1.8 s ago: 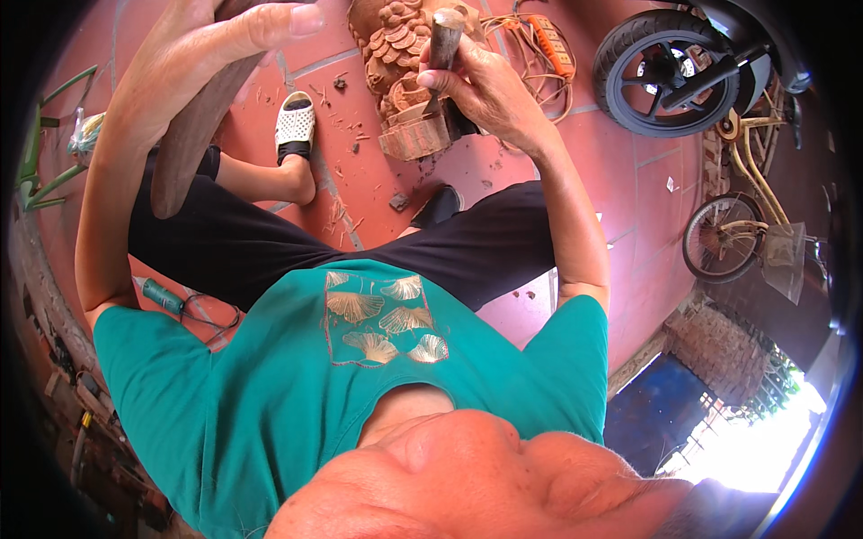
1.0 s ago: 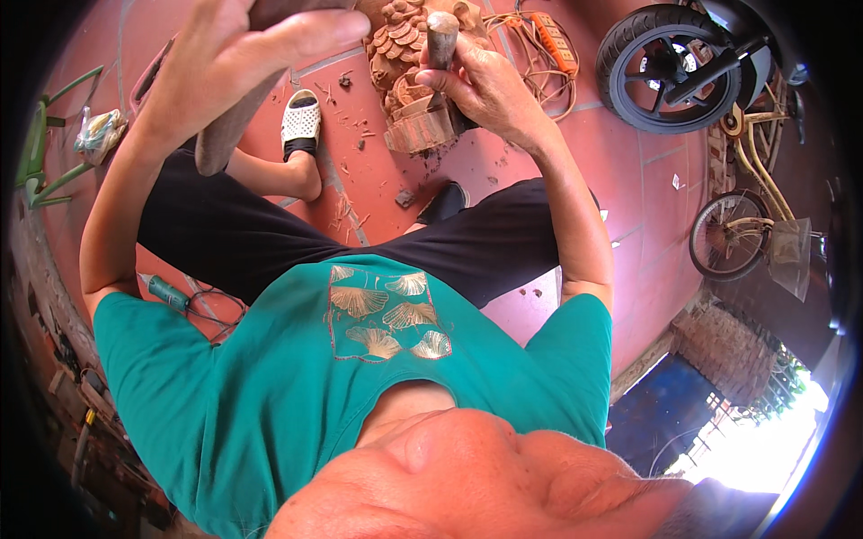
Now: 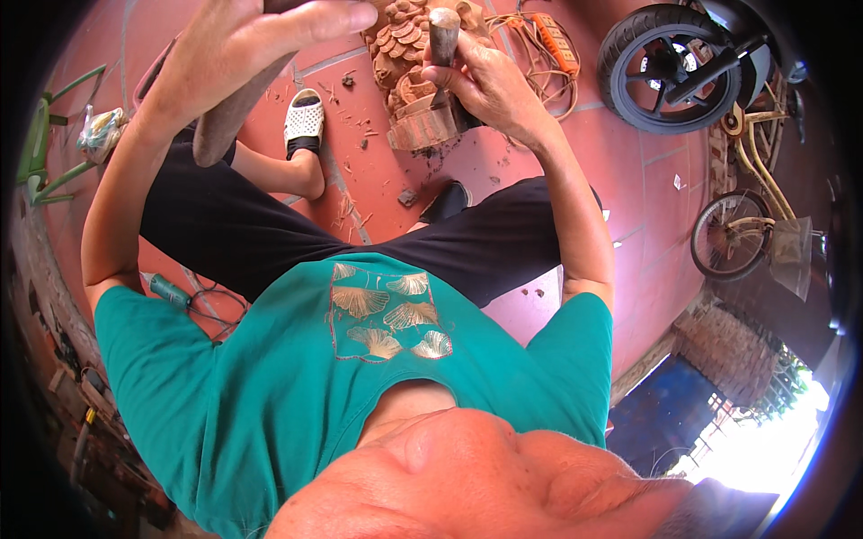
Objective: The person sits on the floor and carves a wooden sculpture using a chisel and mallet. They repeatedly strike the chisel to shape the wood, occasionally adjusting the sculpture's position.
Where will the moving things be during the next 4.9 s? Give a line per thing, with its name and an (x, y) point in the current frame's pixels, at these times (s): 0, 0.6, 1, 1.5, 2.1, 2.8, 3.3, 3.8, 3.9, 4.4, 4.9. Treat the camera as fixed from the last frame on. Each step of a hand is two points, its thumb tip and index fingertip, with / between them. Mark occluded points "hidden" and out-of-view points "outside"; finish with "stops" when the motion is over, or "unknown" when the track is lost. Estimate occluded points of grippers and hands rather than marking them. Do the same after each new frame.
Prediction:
long wooden mallet: (276, 11) (309, 12) (342, 21) (336, 25) (253, 62) (308, 82) (300, 97) (285, 105) (267, 102) stops
wood-handled chisel: (442, 50) (444, 50) (430, 55) (440, 49) (423, 55) (405, 64) (401, 64) (400, 63) (401, 63) (387, 67) (410, 47)
left hand: (379, 39)/outside (359, 46)/outside (355, 62)/(329, 13) (358, 61)/(326, 16) (286, 83)/(286, 15) (324, 122)/(310, 79) (319, 128)/(309, 100) (313, 127)/(304, 91) (297, 120)/(294, 82) (309, 125)/(299, 81) (306, 114)/(294, 82)
right hand: (423, 73)/(440, 58) (424, 73)/(438, 57) (415, 78)/(430, 61) (423, 72)/(432, 59) (407, 82)/(415, 61) (394, 91)/(404, 64) (393, 90)/(397, 63) (390, 90)/(393, 58) (390, 90)/(393, 59) (385, 92)/(390, 67) (391, 72)/(401, 52)

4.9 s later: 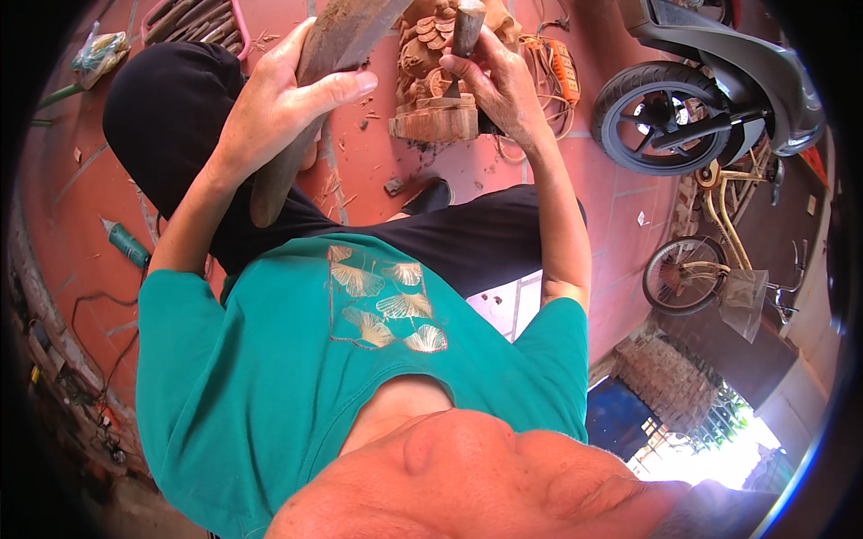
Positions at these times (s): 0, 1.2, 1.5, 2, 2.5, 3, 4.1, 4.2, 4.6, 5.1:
long wooden mallet: (328, 54) (299, 39) (331, 60) (327, 54) (340, 59) (352, 61) (357, 61) (351, 61) (362, 61) (326, 38)
wood-handled chisel: (462, 44) (409, 55) (421, 45) (411, 46) (407, 52) (418, 46) (443, 46) (443, 45) (443, 44) (469, 47)
left hand: (367, 76)/(355, 41) (336, 56)/(329, 43) (355, 84)/(345, 62) (358, 77)/(348, 54) (354, 92)/(350, 61) (363, 101)/(352, 63) (367, 98)/(358, 60) (366, 100)/(357, 61) (364, 98)/(354, 67) (354, 75)/(345, 55)
right hand: (438, 62)/(451, 46) (404, 78)/(410, 47) (418, 68)/(421, 41) (409, 71)/(413, 45) (400, 75)/(408, 48) (412, 64)/(416, 40) (431, 66)/(442, 45) (432, 65)/(443, 45) (430, 61)/(443, 43) (457, 65)/(468, 49)

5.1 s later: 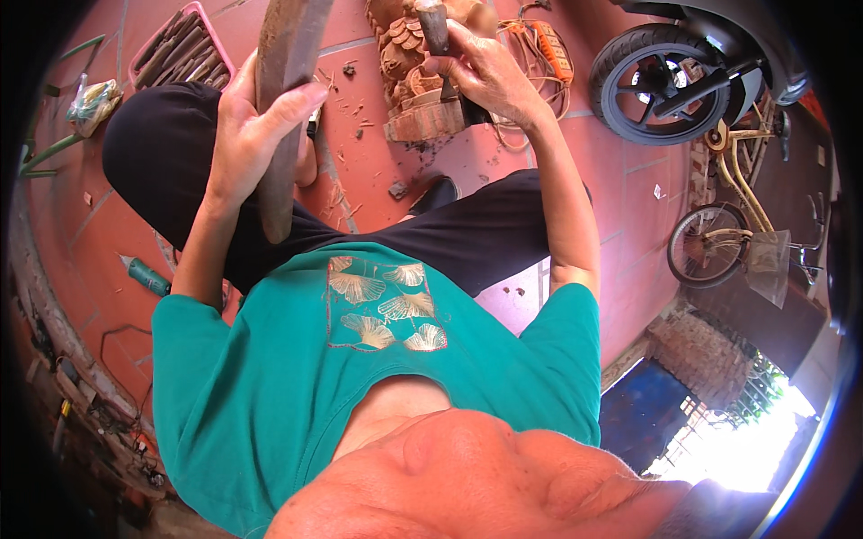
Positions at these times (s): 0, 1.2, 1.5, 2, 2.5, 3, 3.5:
long wooden mallet: (286, 61) (335, 62) (347, 52) (348, 8) outside outside outside
wood-handled chisel: (437, 40) (450, 43) (448, 47) (439, 47) (470, 36) (474, 52) (466, 52)
left hand: (317, 90)/(310, 72) (352, 114)/(341, 69) (352, 113)/(343, 60) (359, 59)/(361, 4) (406, 42)/outside (411, 27)/outside (398, 41)/outside
right hand: (428, 61)/(437, 43) (439, 62)/(446, 43) (435, 68)/(442, 51) (429, 71)/(445, 55) (456, 61)/(463, 47) (457, 75)/(461, 61) (451, 77)/(457, 56)

